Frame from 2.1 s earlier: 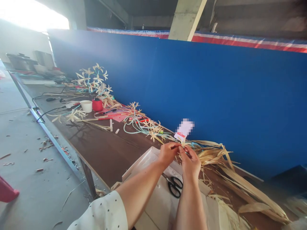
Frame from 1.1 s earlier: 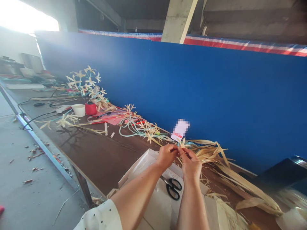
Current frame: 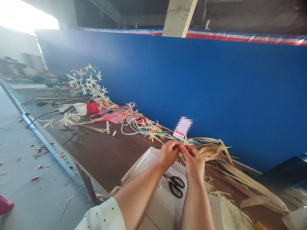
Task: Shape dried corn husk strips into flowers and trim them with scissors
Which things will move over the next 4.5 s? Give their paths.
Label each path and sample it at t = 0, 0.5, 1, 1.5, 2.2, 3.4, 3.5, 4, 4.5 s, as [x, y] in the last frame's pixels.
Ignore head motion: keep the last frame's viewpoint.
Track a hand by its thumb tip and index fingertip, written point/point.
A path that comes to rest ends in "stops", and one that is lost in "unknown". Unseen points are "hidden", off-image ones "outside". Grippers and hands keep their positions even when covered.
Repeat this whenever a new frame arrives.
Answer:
right hand: [182, 146]/[184, 145] [183, 145]/[183, 148] [181, 145]/[185, 142] [183, 145]/[182, 147] [181, 147]/[188, 140] [182, 145]/[181, 147] [182, 146]/[181, 148] [183, 147]/[189, 139] [185, 146]/[185, 145]

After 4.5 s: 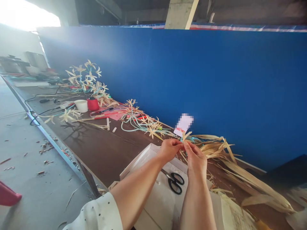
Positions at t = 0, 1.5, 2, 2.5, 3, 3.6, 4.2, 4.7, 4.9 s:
small husk flower with blue-taped stem: [186, 136] [188, 139] [189, 138] [189, 139] [190, 139] [189, 139] [203, 140] [200, 139] [199, 138]
left hand: [185, 144]/[184, 146] [183, 148]/[185, 151] [181, 148]/[183, 149] [181, 148]/[184, 149] [181, 148]/[184, 149] [182, 148]/[183, 151] [176, 139]/[178, 138] [142, 104]/[144, 104] [135, 110]/[136, 112]
right hand: [186, 142]/[185, 141] [187, 143]/[188, 143] [183, 144]/[186, 145] [184, 144]/[186, 145] [184, 144]/[186, 144] [184, 145]/[186, 145] [194, 144]/[197, 143] [191, 142]/[193, 142] [191, 142]/[192, 142]

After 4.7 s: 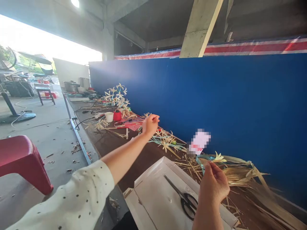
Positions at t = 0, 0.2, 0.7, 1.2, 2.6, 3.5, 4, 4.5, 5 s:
small husk flower with blue-taped stem: [217, 159] [216, 158] [213, 157] [211, 156] [208, 156] [208, 156] [205, 155] stops
sprig of several husk flowers: [166, 140] [166, 140] [166, 140] [166, 140] [167, 137] [165, 104] [149, 113] [150, 119] [150, 121]
left hand: [157, 118]/[159, 118] [151, 123]/[151, 125] [156, 137]/[155, 135] [159, 135]/[157, 135] [159, 138]/[159, 137] [161, 113]/[158, 113] [144, 120]/[142, 122] [145, 126]/[144, 127] [146, 127]/[144, 127]
right hand: [207, 162]/[209, 162] [207, 161]/[208, 162] [205, 161]/[207, 161] [202, 159]/[204, 161] [200, 159]/[203, 161] [199, 159]/[202, 161] [196, 158]/[199, 161] stops

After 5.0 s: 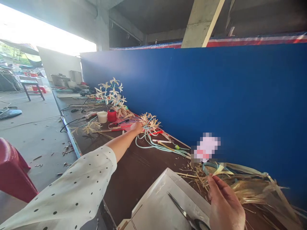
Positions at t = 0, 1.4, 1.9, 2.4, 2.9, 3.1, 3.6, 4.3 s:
small husk flower with blue-taped stem: [219, 171] [217, 171] [218, 175] [215, 173] [215, 172] [217, 171] [216, 169] [208, 168]
short dried corn husk strip: hidden [176, 137] [197, 166] [194, 182] [198, 189] [196, 186] [194, 173] [191, 171]
left hand: [145, 129]/[142, 129] [174, 137]/[175, 138] [196, 160]/[194, 159] [194, 173]/[192, 174] [203, 182]/[199, 181] [201, 181]/[197, 181] [195, 175]/[194, 174] [201, 176]/[200, 178]
right hand: [208, 176]/[211, 176] [210, 177]/[209, 174] [213, 178]/[212, 176] [208, 177]/[206, 174] [211, 179]/[209, 172] [213, 179]/[212, 173] [212, 178]/[211, 171] [205, 177]/[203, 170]

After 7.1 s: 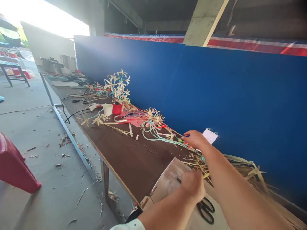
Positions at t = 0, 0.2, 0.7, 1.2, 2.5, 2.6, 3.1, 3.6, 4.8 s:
short dried corn husk strip: [205, 176] [206, 176] [208, 178] [209, 178] [198, 170] [200, 171] [202, 171] [207, 177] [220, 179]
left hand: [203, 185]/[201, 177] [200, 184]/[200, 178] [202, 186]/[201, 180] [202, 186]/[202, 180] [199, 174]/[197, 161] [199, 175]/[198, 161] [198, 177]/[199, 163] [205, 183]/[207, 177] [216, 181]/[211, 182]
right hand: [182, 139]/[182, 136] [196, 140]/[194, 137] [196, 135]/[194, 132] [187, 121]/[190, 121] unknown

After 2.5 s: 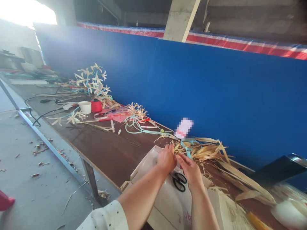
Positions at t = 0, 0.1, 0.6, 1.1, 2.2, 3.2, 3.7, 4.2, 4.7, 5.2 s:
short dried corn husk strip: [175, 152] [176, 153] [178, 152] [181, 156] [190, 155] [187, 156] [184, 158] [187, 161] [186, 166] [167, 138]
left hand: [175, 155]/[173, 145] [175, 156]/[175, 145] [174, 158]/[175, 146] [180, 162]/[181, 157] [187, 157]/[184, 160] [182, 157]/[182, 160] [183, 154]/[182, 157] [187, 157]/[184, 162] [189, 168]/[185, 167] [173, 140]/[169, 140]

